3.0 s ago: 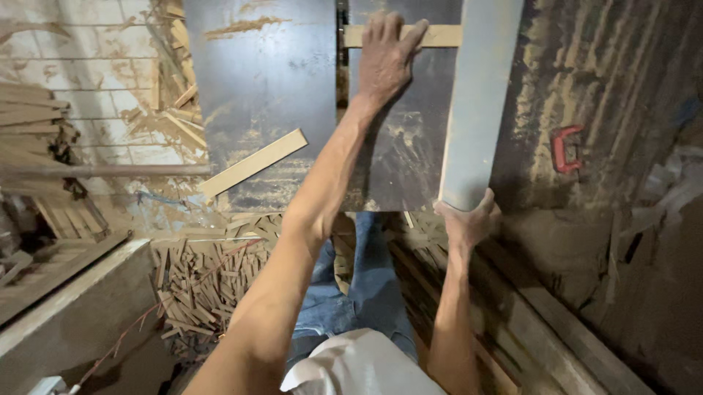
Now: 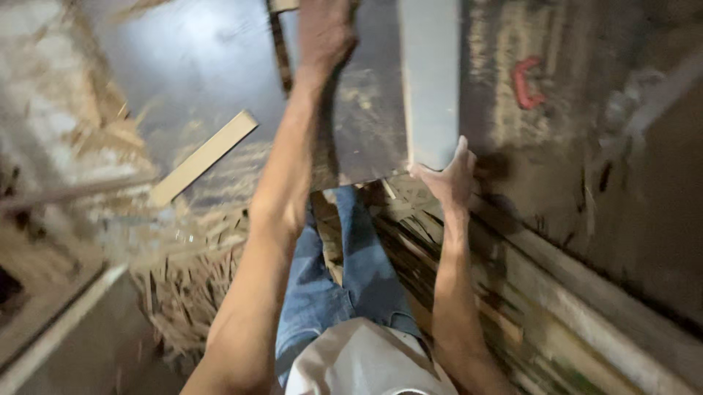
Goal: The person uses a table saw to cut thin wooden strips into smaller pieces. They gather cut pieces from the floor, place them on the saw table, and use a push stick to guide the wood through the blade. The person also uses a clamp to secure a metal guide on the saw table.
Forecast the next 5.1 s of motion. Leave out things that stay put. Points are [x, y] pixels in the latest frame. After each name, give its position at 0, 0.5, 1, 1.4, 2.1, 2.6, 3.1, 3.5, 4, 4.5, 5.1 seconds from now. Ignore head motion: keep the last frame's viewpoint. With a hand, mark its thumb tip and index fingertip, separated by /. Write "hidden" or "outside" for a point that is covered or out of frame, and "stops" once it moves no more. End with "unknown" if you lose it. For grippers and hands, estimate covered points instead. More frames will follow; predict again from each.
red C-clamp: [524, 84] [524, 84] [500, 175] [447, 188] [448, 175] [411, 243] [420, 233] [434, 205] [450, 216] [453, 177] [449, 165]
long grey metal guide: [431, 77] [443, 116] stops
right hand: [417, 162]/[467, 131] [547, 92]/[564, 91] [535, 179]/[527, 179] [465, 195]/[466, 189] [457, 185]/[462, 183] [439, 241]/[431, 237] [477, 235]/[477, 218] [485, 224]/[490, 195] [479, 221]/[472, 199] [464, 193]/[461, 178] [453, 188]/[450, 176]

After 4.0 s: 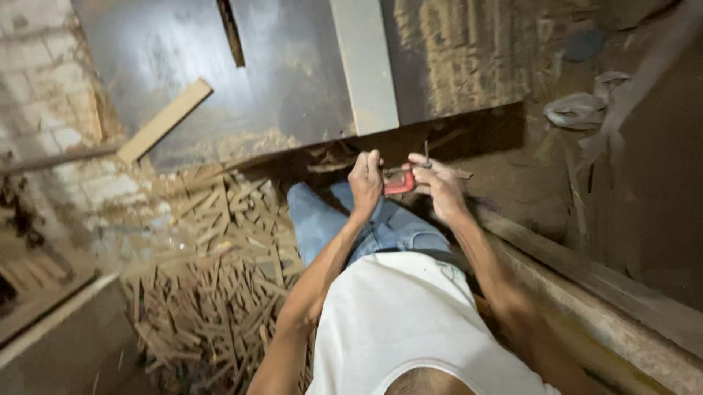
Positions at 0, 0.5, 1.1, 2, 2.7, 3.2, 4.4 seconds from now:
red C-clamp: [400, 183] [397, 146] [393, 137] [397, 149] [402, 141] [398, 128] [398, 131]
left hand: [373, 152]/[377, 162] [372, 149]/[378, 146] [375, 129]/[386, 127] [379, 146]/[383, 136] [382, 139]/[391, 129] [380, 133]/[387, 134] [392, 146]/[392, 102]
right hand: [415, 174]/[410, 158] [400, 151]/[395, 136] [387, 144]/[381, 132] [402, 163]/[386, 156] [396, 145]/[396, 139] [388, 135]/[387, 127] [389, 135]/[394, 128]

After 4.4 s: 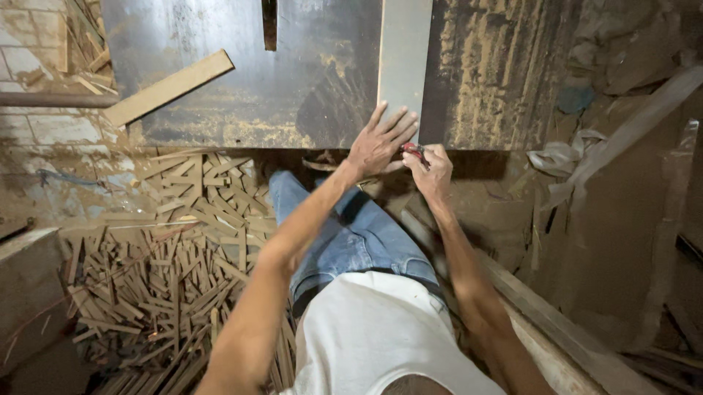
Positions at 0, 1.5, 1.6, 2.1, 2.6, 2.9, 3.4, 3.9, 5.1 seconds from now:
left hand: [405, 165]/[416, 124] [409, 156]/[392, 113] [408, 156]/[391, 112] [416, 154]/[391, 110] [411, 154]/[389, 109] [412, 153]/[388, 108] [407, 147]/[387, 109] [410, 152]/[385, 108] [406, 158]/[390, 110]
right hand: [406, 155]/[412, 149] [418, 152]/[428, 130] [417, 155]/[428, 134] [406, 157]/[417, 137] [403, 140]/[426, 140] [408, 149]/[429, 127] [398, 154]/[414, 151] [395, 137]/[406, 127] [401, 144]/[423, 149]

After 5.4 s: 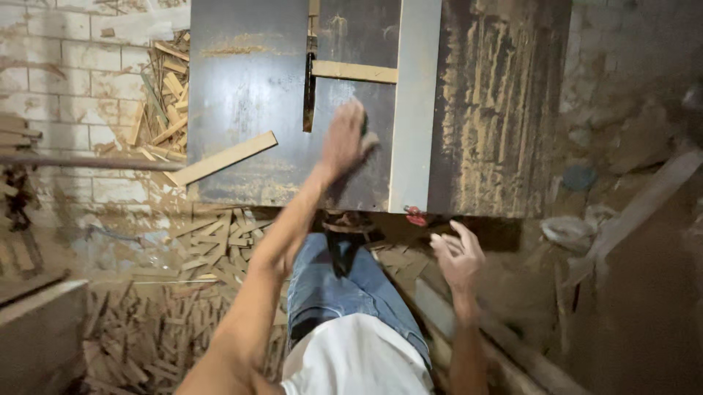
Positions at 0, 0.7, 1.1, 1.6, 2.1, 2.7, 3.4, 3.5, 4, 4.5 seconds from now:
left hand: [384, 142]/[361, 103] [349, 94]/[350, 88] [343, 87]/[350, 89] [363, 82]/[361, 77] [523, 174]/[522, 151] [499, 177]/[496, 153] [491, 173]/[490, 154] [492, 165]/[488, 146] [537, 105]/[520, 104] [554, 56]/[538, 62]
right hand: [434, 238]/[452, 222] [370, 311]/[378, 304] [356, 350]/[361, 346] [420, 360]/[423, 356] [555, 285]/[550, 282] [575, 270]/[569, 266] [662, 130]/[650, 129] [659, 129]/[648, 127] [684, 21]/[672, 22] outside

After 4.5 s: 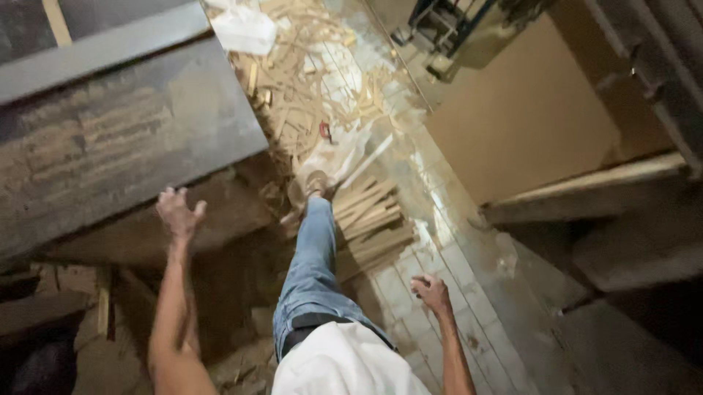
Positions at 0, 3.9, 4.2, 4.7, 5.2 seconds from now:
red C-clamp: [325, 132] [308, 92] [262, 44] [267, 53] [254, 40]
left hand: [211, 191]/[180, 170] [235, 165]/[186, 160] [250, 151]/[207, 152] [241, 46]/[227, 44] [235, 47]/[237, 48]
right hand: [411, 278]/[411, 275] [297, 74]/[299, 79] [261, 36]/[257, 39] [258, 35]/[254, 50] outside

